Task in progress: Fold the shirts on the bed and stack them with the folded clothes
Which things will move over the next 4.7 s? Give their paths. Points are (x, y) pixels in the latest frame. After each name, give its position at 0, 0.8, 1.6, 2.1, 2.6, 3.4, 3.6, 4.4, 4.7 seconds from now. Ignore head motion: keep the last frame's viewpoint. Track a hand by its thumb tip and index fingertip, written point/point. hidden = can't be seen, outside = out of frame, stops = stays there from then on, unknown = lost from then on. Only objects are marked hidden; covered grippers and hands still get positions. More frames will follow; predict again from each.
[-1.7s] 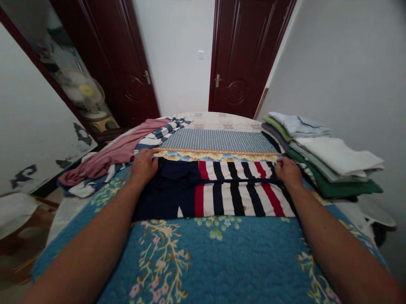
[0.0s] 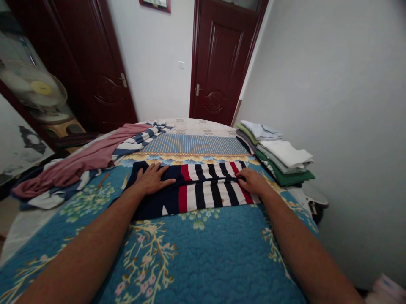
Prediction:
left hand: (175, 179)/(168, 166) (175, 179)/(168, 165) (175, 177)/(168, 166) (175, 178)/(165, 164) (167, 177)/(149, 166) (226, 179)/(214, 168) (210, 177)/(199, 167) (160, 172)/(151, 164) (161, 172)/(152, 163)
right hand: (239, 179)/(236, 177) (237, 178)/(234, 177) (240, 181)/(242, 183) (197, 177)/(200, 167) (235, 170)/(240, 165) (236, 169)/(241, 164) (236, 169)/(241, 164) (234, 167)/(242, 158) (194, 178)/(197, 164)

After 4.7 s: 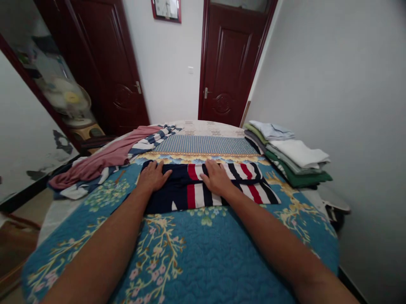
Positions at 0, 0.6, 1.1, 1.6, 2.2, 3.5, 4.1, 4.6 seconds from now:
navy shirt with red and white stripes: (197, 184) (197, 184) (197, 184) (198, 185) (200, 184) (182, 185) (183, 184) (184, 182)
left hand: (170, 170)/(162, 161) (170, 169)/(163, 162) (161, 168)/(158, 159) (129, 178)/(133, 177) (143, 178)/(143, 178) (144, 177)/(145, 177) (177, 178)/(181, 169) (201, 202)/(199, 196)
right hand: (202, 176)/(205, 163) (242, 172)/(246, 167) (255, 173)/(262, 176) (256, 175)/(261, 180) unknown

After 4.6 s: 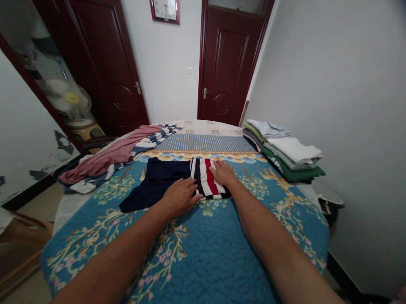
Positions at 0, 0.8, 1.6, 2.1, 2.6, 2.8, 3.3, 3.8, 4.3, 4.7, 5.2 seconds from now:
navy shirt with red and white stripes: (185, 177) (184, 178) (184, 178) (182, 180) (187, 180) (186, 179) (207, 179) (194, 179) (190, 180) (189, 180) (187, 182)
left hand: (203, 195)/(200, 190) (211, 183)/(206, 170) (204, 179)/(201, 170) (190, 171)/(194, 163) (195, 175)/(196, 171) (195, 175)/(197, 171) (214, 186)/(219, 183) (187, 157)/(196, 164) (190, 172)/(193, 168) (186, 171)/(185, 163) (195, 173)/(196, 165)
right hand: (210, 167)/(213, 162) (212, 174)/(214, 164) (223, 179)/(225, 167) (216, 182)/(215, 175) (222, 173)/(224, 178) (221, 172)/(222, 175) (242, 166)/(244, 166) (203, 156)/(206, 156) (202, 164)/(200, 164) (198, 172)/(198, 160) (197, 177)/(200, 168)

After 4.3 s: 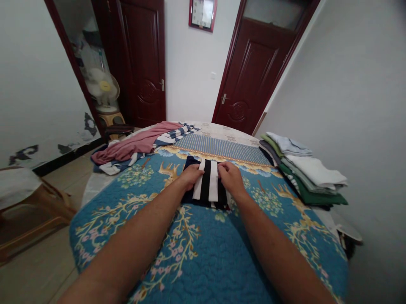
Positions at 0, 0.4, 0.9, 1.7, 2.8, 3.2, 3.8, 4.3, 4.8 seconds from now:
navy shirt with red and white stripes: (206, 182) (204, 181) (202, 183) (202, 183) (202, 183) (202, 183) (202, 183) (204, 182) (221, 183)
left hand: (206, 173)/(209, 170) (201, 172)/(201, 164) (210, 176)/(212, 168) (210, 179)/(205, 169) (205, 184)/(201, 172) unknown
right hand: (220, 168)/(217, 168) (214, 175)/(216, 164) (212, 180)/(214, 171) (214, 165)/(218, 166) (219, 198)/(221, 185) (214, 174)/(219, 168) (219, 172)/(223, 166) (222, 180)/(227, 173) (240, 177)/(237, 172)

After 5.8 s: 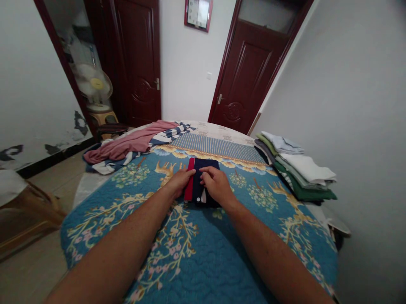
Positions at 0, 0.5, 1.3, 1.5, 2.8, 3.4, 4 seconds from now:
navy shirt with red and white stripes: (203, 181) (206, 182) (206, 183) (206, 183) (201, 183) (247, 161) (223, 182)
left hand: (198, 169)/(199, 171) (201, 172)/(201, 163) (205, 182)/(201, 170) (204, 181)/(199, 170) (191, 172)/(188, 166) (201, 171)/(199, 168) (201, 182)/(204, 167)
right hand: (203, 173)/(198, 170) (219, 168)/(214, 160) (204, 164)/(210, 160) (207, 162)/(211, 157) (209, 174)/(210, 174) (241, 161)/(244, 155) (224, 193)/(218, 188)

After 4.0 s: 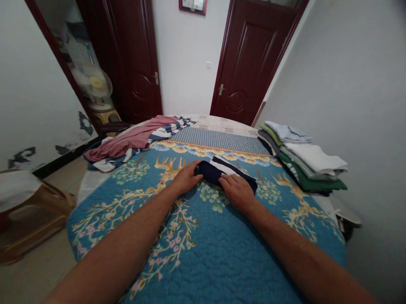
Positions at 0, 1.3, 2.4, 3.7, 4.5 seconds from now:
navy shirt with red and white stripes: (223, 175) (229, 178) (301, 147) (305, 147) (311, 152)
left hand: (201, 176)/(204, 161) (209, 164)/(206, 157) (210, 165)/(208, 169) (210, 166)/(207, 170) (199, 158)/(201, 160)
right hand: (224, 186)/(218, 182) (246, 179)/(245, 173) (323, 139)/(324, 140) (297, 148)/(304, 144) (279, 154)/(281, 148)

